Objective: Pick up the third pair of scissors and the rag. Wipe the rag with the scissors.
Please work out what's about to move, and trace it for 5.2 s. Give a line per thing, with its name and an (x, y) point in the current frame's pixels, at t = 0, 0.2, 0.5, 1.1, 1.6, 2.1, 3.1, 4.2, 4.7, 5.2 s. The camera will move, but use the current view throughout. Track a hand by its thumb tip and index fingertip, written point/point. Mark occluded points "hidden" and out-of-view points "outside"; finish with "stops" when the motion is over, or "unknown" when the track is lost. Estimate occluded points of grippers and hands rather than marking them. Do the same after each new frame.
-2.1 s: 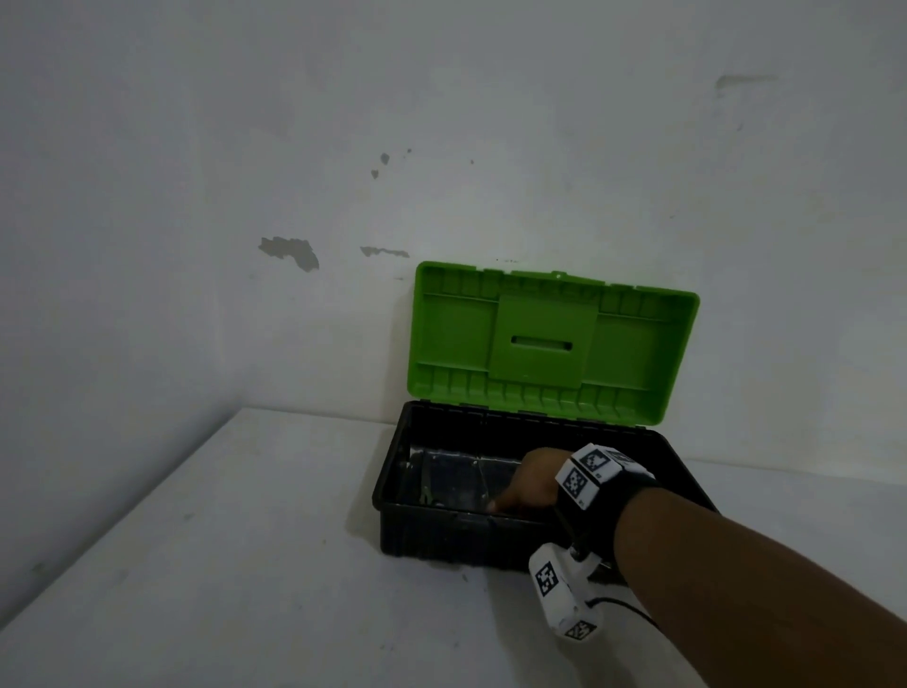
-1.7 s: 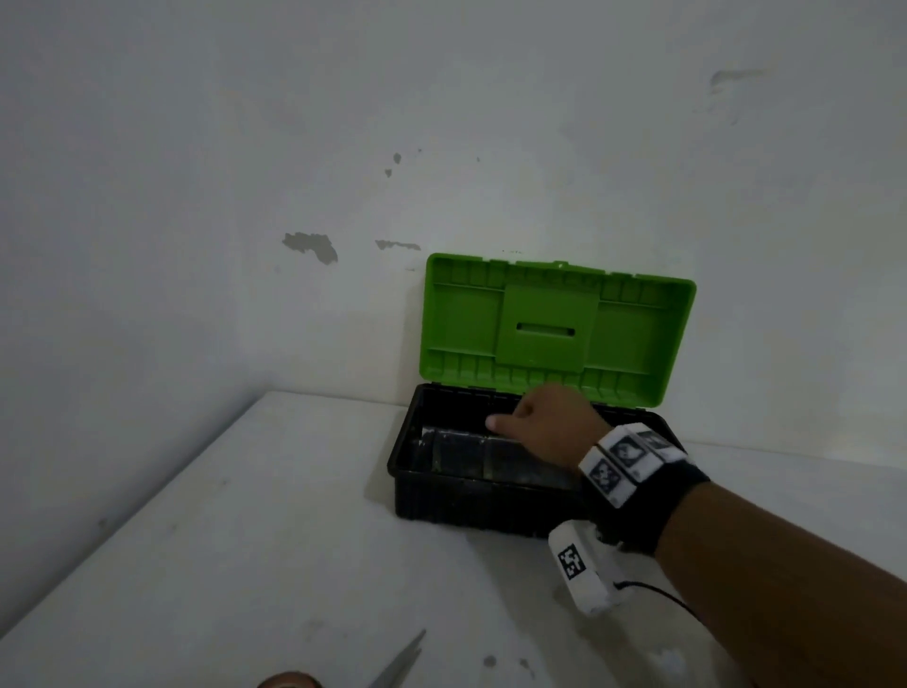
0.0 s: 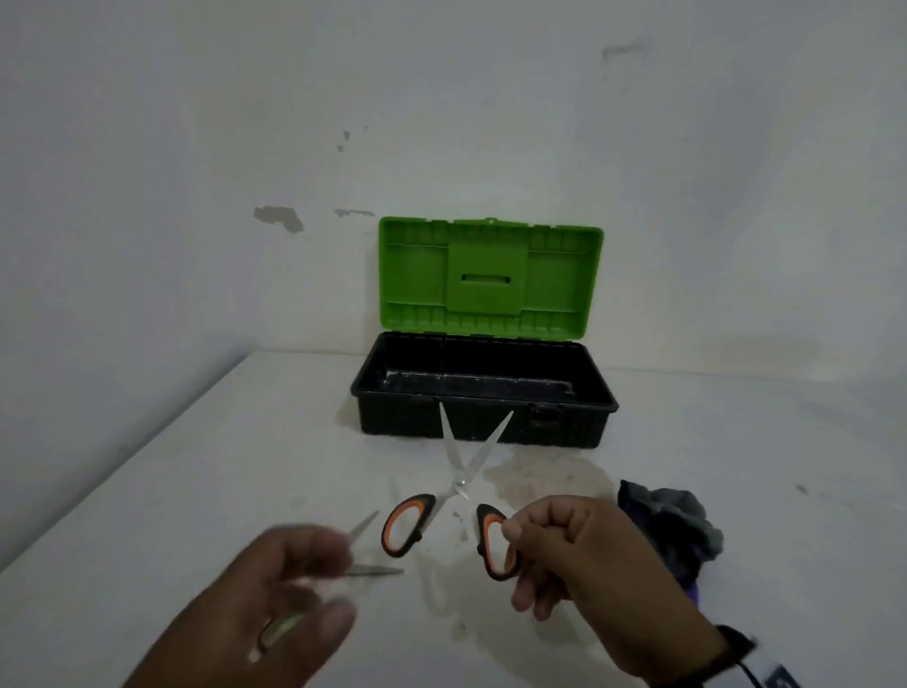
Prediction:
orange and black scissors: hidden (521, 504) (571, 521) (552, 499) (551, 463) (564, 462) (574, 469) (574, 435) (577, 418) (584, 423)
purple and grey rag: (672, 528) (672, 528) (672, 528) (669, 554) (671, 513) (656, 535) (641, 573) (612, 551) (617, 522) (640, 501)

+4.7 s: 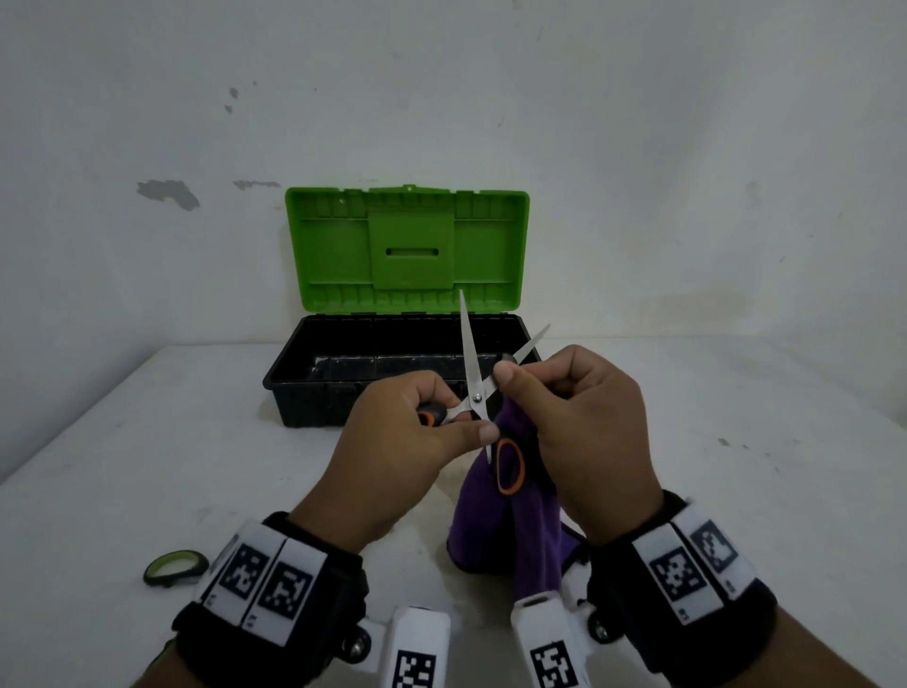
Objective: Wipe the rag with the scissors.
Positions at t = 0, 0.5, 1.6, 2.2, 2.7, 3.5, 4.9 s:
orange and black scissors: (478, 399) (484, 403) (473, 403) (478, 414) (476, 419) (468, 424) (484, 418)
purple and grey rag: (516, 508) (540, 483) (571, 466) (541, 494) (549, 484) (562, 480) (544, 515)
left hand: (502, 427)/(464, 426) (509, 434)/(470, 433) (492, 428)/(464, 430) (492, 439)/(469, 441) (491, 445)/(466, 443) (488, 453)/(457, 448) (501, 447)/(469, 457)
right hand: (505, 363)/(525, 391) (533, 341)/(552, 369) (565, 337)/(577, 356) (518, 363)/(530, 385) (532, 353)/(543, 377) (571, 348)/(575, 369) (521, 378)/(532, 386)

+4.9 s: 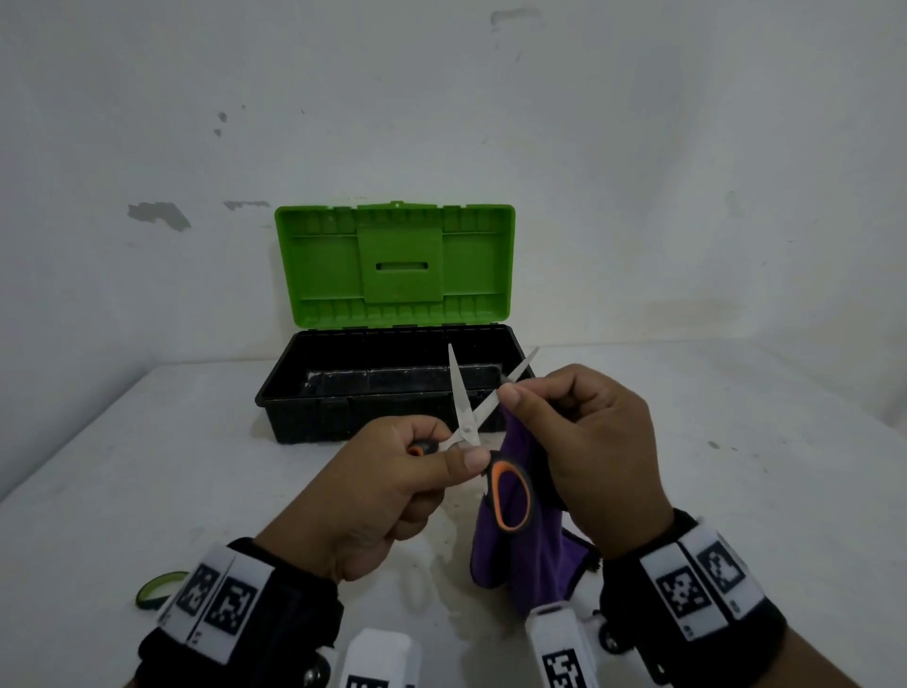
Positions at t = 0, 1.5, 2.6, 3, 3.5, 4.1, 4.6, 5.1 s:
orange and black scissors: (469, 431) (470, 448) (461, 425) (457, 438) (452, 436) (453, 435) (461, 439) (452, 442)
purple and grey rag: (531, 525) (547, 508) (570, 490) (537, 502) (516, 526) (507, 528) (501, 535) (499, 533)
left hand: (487, 459)/(456, 470) (489, 486)/(455, 485) (402, 400)/(427, 413) (378, 395)/(416, 409) (364, 373)/(408, 397) (402, 390)/(417, 396) (420, 393)/(433, 400) (406, 395)/(422, 400)
right hand: (506, 390)/(516, 398) (540, 379)/(546, 391) (556, 378)/(555, 375) (535, 398)/(531, 392) (486, 436)/(476, 422) (490, 438)/(498, 421) (483, 420)/(489, 423) (470, 428)/(475, 431)

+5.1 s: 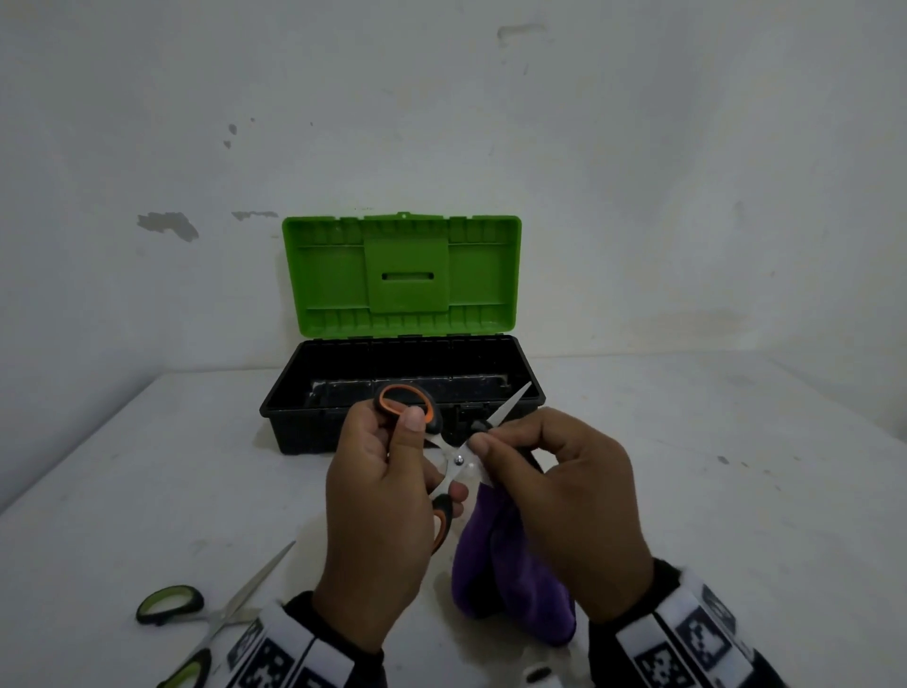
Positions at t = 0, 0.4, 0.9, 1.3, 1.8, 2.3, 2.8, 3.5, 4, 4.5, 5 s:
orange and black scissors: (459, 460) (460, 465) (458, 467) (460, 471) (441, 460) (458, 464) (455, 463) (448, 469) (444, 478) (431, 462) (442, 452)
purple and grey rag: (506, 553) (522, 537) (516, 542) (524, 524) (550, 499) (511, 551) (512, 546) (523, 532) (515, 540) (547, 503) (494, 553)
left hand: (413, 411)/(429, 416) (420, 421)/(432, 424) (416, 424)/(427, 423) (422, 425)/(433, 424) (391, 412)/(412, 420) (408, 403)/(428, 413) (409, 405)/(430, 411) (407, 411)/(429, 424) (409, 418)/(433, 427) (395, 403)/(412, 413) (429, 420)/(432, 422)
right hand: (477, 445)/(482, 448) (509, 413)/(516, 424) (501, 421)/(508, 429) (525, 400)/(533, 417) (571, 376)/(573, 386) (477, 469)/(490, 468) (487, 447)/(501, 453) (518, 420)/(527, 426) (507, 438)/(515, 443) (562, 386)/(566, 390) (449, 449)/(451, 451)

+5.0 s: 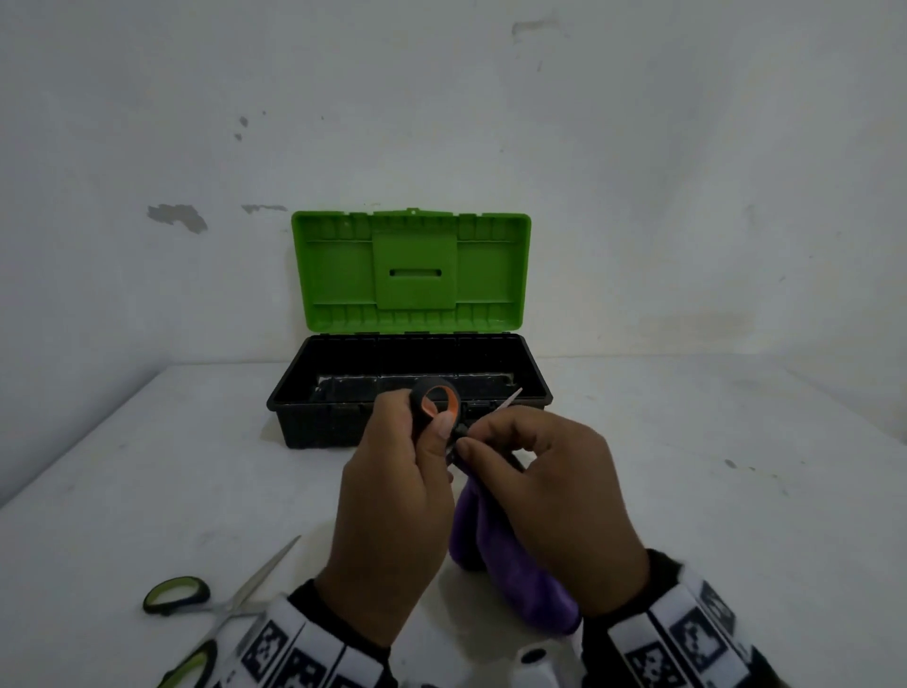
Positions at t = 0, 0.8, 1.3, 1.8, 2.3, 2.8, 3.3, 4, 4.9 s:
orange and black scissors: (453, 448) (461, 450) (455, 461) (450, 461) (449, 464) (432, 465) (462, 443) stops
purple and grey rag: (503, 550) (518, 526) (520, 530) (518, 519) (518, 522) (550, 511) (528, 539) (529, 580) (531, 550)
left hand: (441, 417)/(443, 418) (458, 440)/(448, 429) (452, 452)/(439, 434) (443, 443)/(436, 432) (442, 446)/(435, 436) (411, 413)/(418, 421) (467, 439)/(459, 441) (442, 424)/(431, 452) (510, 492)/(447, 486)
right hand: (460, 446)/(461, 448) (501, 409)/(512, 418) (507, 413)/(514, 421) (515, 399)/(523, 413) (518, 398)/(525, 411) (586, 383)/(581, 399) (482, 400)/(501, 468) (521, 433)/(536, 485) (500, 427)/(498, 410)

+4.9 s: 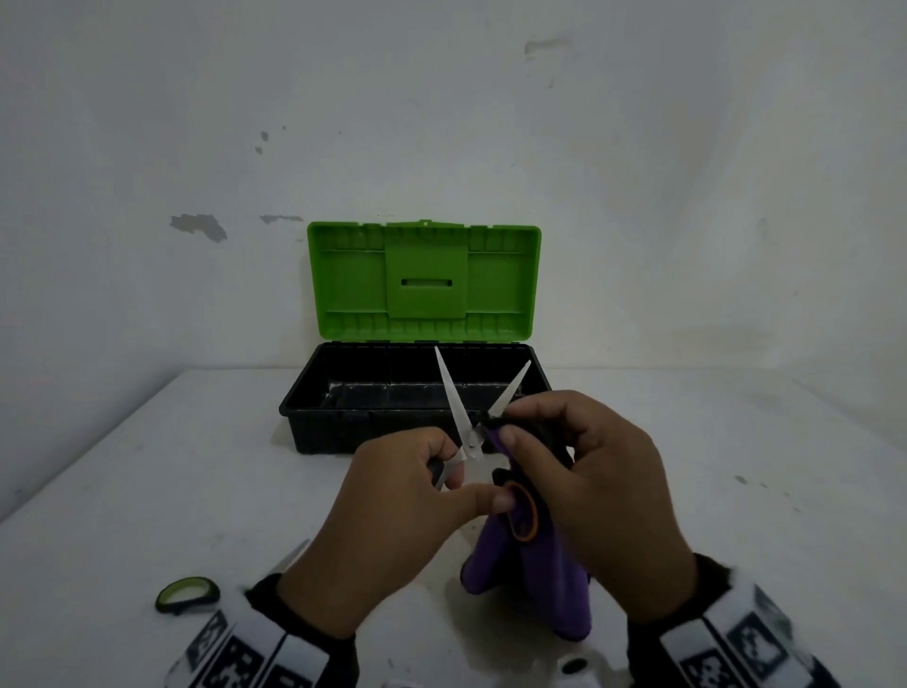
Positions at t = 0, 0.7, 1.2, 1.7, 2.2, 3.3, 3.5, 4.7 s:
orange and black scissors: (473, 450) (464, 457) (462, 461) (467, 472) (458, 465) (470, 472) (467, 474) (445, 454)
purple and grey rag: (536, 560) (513, 571) (520, 557) (531, 525) (547, 511) (519, 549) (521, 542) (552, 512)
left hand: (516, 502)/(454, 494) (504, 517)/(443, 507) (501, 519)/(441, 512) (505, 531)/(441, 524) (497, 513)/(440, 510) (483, 504)/(442, 509) (485, 504)/(439, 510) (483, 489)/(426, 490)
right hand: (507, 438)/(505, 421) (480, 441)/(492, 446) (490, 424)/(512, 437) (517, 398)/(539, 416) (551, 384)/(561, 397) (498, 427)/(512, 446) (510, 417)/(527, 437) (565, 401)/(576, 408)

